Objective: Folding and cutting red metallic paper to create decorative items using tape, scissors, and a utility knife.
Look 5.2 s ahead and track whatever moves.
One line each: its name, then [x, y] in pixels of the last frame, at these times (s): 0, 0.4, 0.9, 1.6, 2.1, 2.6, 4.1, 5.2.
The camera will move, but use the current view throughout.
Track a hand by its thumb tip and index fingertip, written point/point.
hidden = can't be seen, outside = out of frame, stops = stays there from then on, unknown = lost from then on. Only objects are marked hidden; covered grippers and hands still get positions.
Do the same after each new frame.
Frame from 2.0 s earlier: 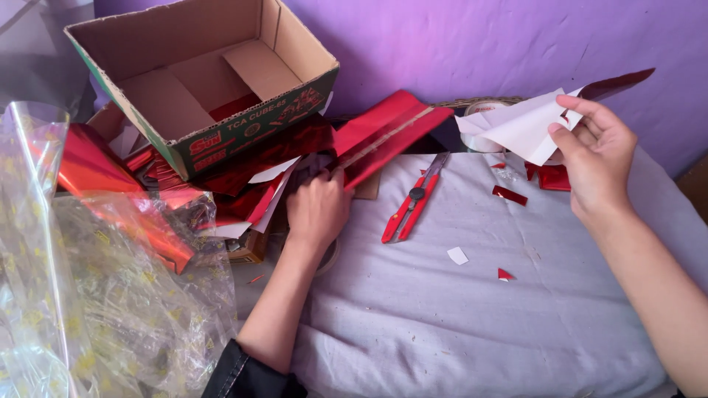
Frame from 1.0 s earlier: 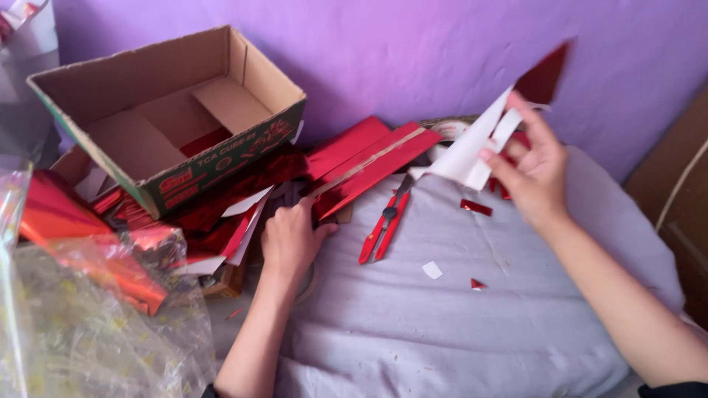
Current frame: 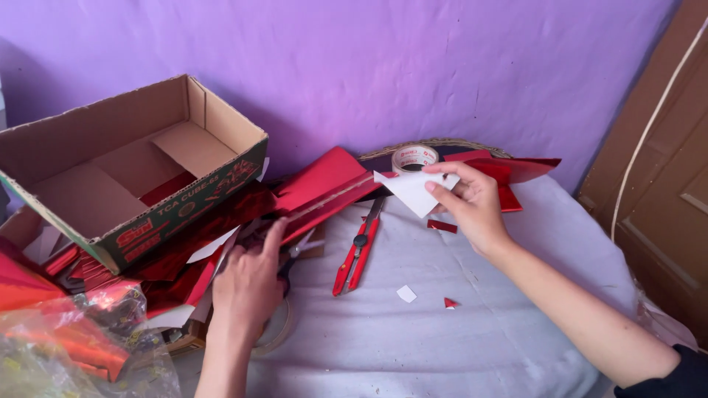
black-handled scissors: [288, 259] [315, 250] [353, 270] [348, 272] [349, 280] [358, 270] [175, 253] [231, 225]
red foil sheet with white backing: [442, 184] [425, 183] [379, 204] [375, 204] [369, 215] [357, 223] [214, 136] [335, 173]
long cardboard panel wrapped in red foil: [324, 207] [324, 207] [324, 207] [324, 207] [324, 207] [324, 207] [320, 215] [410, 316]
left hand: [272, 284]/[281, 219] [325, 270]/[314, 227] [353, 290]/[347, 249] [351, 294]/[348, 281] [361, 293]/[340, 297] [349, 294]/[345, 289] [200, 213]/[193, 217] [270, 216]/[261, 209]
right hand: [429, 190]/[425, 171] [422, 201]/[418, 166] [395, 244]/[394, 192] [394, 249]/[390, 202] [387, 260]/[381, 216] [383, 279]/[374, 224] [350, 194]/[340, 193] [435, 243]/[400, 212]

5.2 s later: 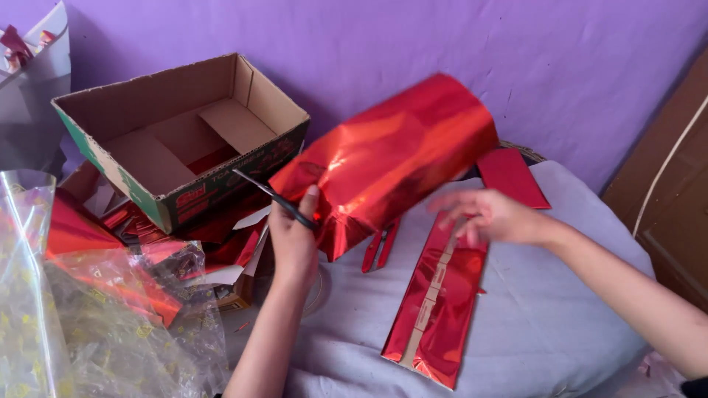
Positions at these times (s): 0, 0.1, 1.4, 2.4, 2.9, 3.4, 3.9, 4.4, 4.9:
black-handled scissors: [281, 200] [302, 204] [343, 216] [381, 240] [375, 234] [332, 210] [339, 206] [336, 212] [312, 200]
red foil sheet with white backing: [382, 160] [395, 175] [466, 174] [404, 291] [398, 279] [410, 170] [400, 243] [407, 266] [430, 267]
left hand: [317, 195]/[308, 189] [337, 199]/[325, 187] [377, 218]/[348, 194] [390, 268]/[391, 221] [392, 246]/[388, 204] [367, 204]/[347, 207] [367, 210]/[347, 171] [376, 207]/[353, 178] [339, 190]/[323, 189]
right hand: [475, 235]/[437, 205] [459, 203]/[438, 169] [474, 175]/[470, 154] [472, 213]/[471, 209] [460, 219]/[456, 210] [463, 170]/[471, 170] [440, 199]/[428, 176] [424, 258]/[420, 224] [423, 216]/[424, 218]

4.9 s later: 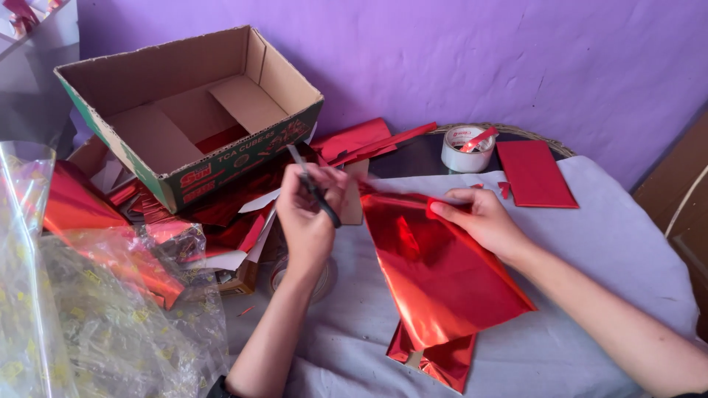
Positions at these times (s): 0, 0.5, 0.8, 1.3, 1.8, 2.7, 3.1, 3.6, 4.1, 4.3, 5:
black-handled scissors: [315, 190] [380, 223] [374, 217] [369, 214] [390, 235] [396, 238] stops
red foil sheet with white backing: [437, 263] [453, 204] [448, 193] [449, 184] [534, 119] [536, 117] [536, 117] [533, 117] [528, 124] [523, 131] [527, 130]
left hand: [344, 180]/[328, 179] [410, 241]/[400, 220] [401, 228]/[387, 217] [399, 223]/[387, 210] [405, 265]/[397, 218] [399, 262]/[392, 251] [399, 259]/[398, 243] [392, 257]/[404, 252] [402, 265]/[398, 229] [402, 263]/[390, 248] [410, 253]/[391, 258]
right hand: [432, 210]/[433, 211] [470, 173]/[478, 193] [453, 182]/[464, 183] [458, 185]/[467, 180] [531, 136]/[548, 127] [533, 132]/[545, 145] [534, 133]/[549, 137] [532, 133]/[545, 146] [528, 137]/[543, 164] stops

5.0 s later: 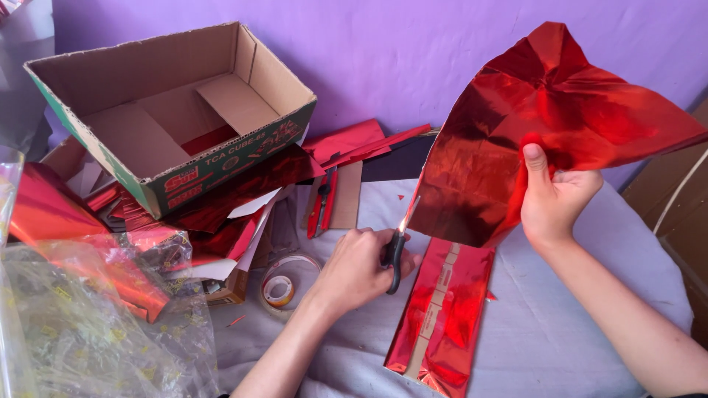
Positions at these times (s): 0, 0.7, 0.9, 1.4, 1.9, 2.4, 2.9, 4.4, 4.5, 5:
red foil sheet with white backing: [531, 135] [508, 145] [509, 145] [507, 145] [502, 150] [493, 158] [495, 157] [491, 161] [488, 163] [486, 164]
left hand: [411, 262]/[390, 266] [429, 261]/[382, 269] [428, 259]/[386, 269] [427, 254]/[388, 266] [426, 255]/[386, 265] [432, 264]/[384, 266] [430, 260]/[385, 259] [430, 259]/[384, 262] [430, 257]/[383, 261] [427, 249]/[383, 263]
right hand: [530, 145]/[544, 171] [521, 149]/[542, 189] [522, 148]/[539, 181] [520, 152]/[538, 188] [517, 154]/[545, 201] [513, 157]/[530, 192] [515, 156]/[543, 203] [512, 161]/[538, 206] [509, 164]/[538, 211] [507, 165]/[534, 212]

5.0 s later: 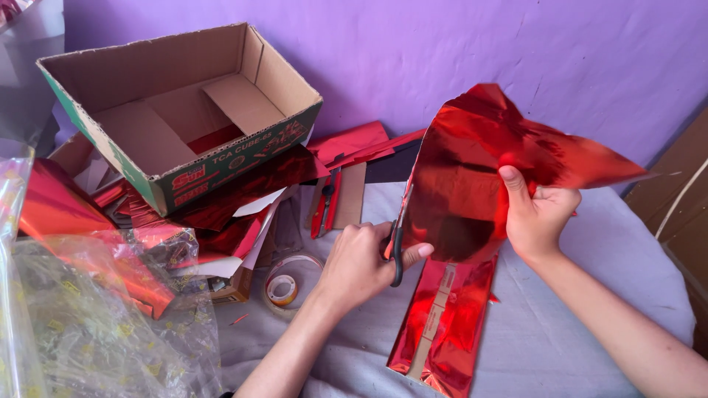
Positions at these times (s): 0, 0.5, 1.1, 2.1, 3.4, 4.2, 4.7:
black-handled scissors: [397, 237] [397, 236] [394, 233] [395, 232] [390, 225] [385, 222] [380, 221]
red foil sheet with white backing: [489, 166] [488, 167] [478, 174] [459, 196] [453, 197] [444, 217] [439, 220]
left hand: [429, 249]/[385, 263] [429, 249]/[392, 260] [428, 246]/[387, 262] [427, 246]/[384, 259] [421, 238]/[382, 259] [421, 233]/[383, 255] [416, 229]/[379, 252]
right hand: [510, 166]/[537, 213] [508, 167]/[531, 211] [498, 172]/[525, 217] [479, 178]/[492, 183] [477, 187]/[483, 199] [465, 190]/[471, 200] [461, 194]/[470, 208]

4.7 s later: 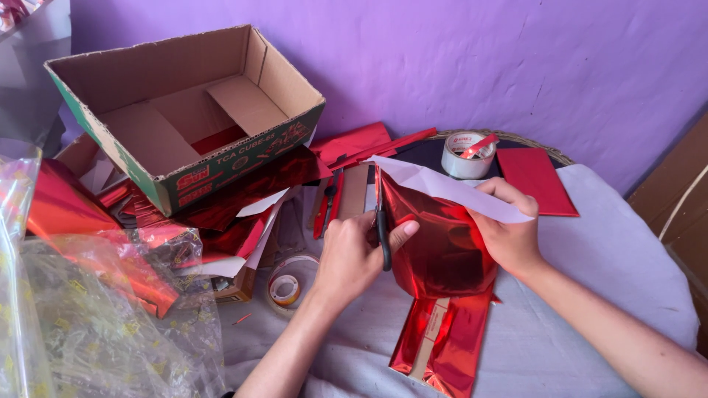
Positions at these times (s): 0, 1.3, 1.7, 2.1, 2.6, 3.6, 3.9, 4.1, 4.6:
red foil sheet with white backing: [440, 221] [434, 235] [440, 219] [443, 222] [445, 225] [443, 238] [445, 239] [446, 238] [450, 231]
left hand: [418, 229]/[381, 252] [409, 225]/[373, 252] [413, 231]/[372, 255] [409, 227]/[373, 255] [413, 233]/[371, 260] [406, 224]/[363, 255] [412, 236]/[372, 263] [411, 237]/[372, 261] [413, 245]/[373, 266]
right hand: [462, 195]/[472, 209] [448, 204]/[460, 223] [451, 211]/[464, 219] [452, 213]/[461, 217] [442, 220]/[461, 217] [434, 242]/[453, 220] [433, 241]/[455, 222] [437, 238]/[460, 224] [441, 234]/[464, 213]

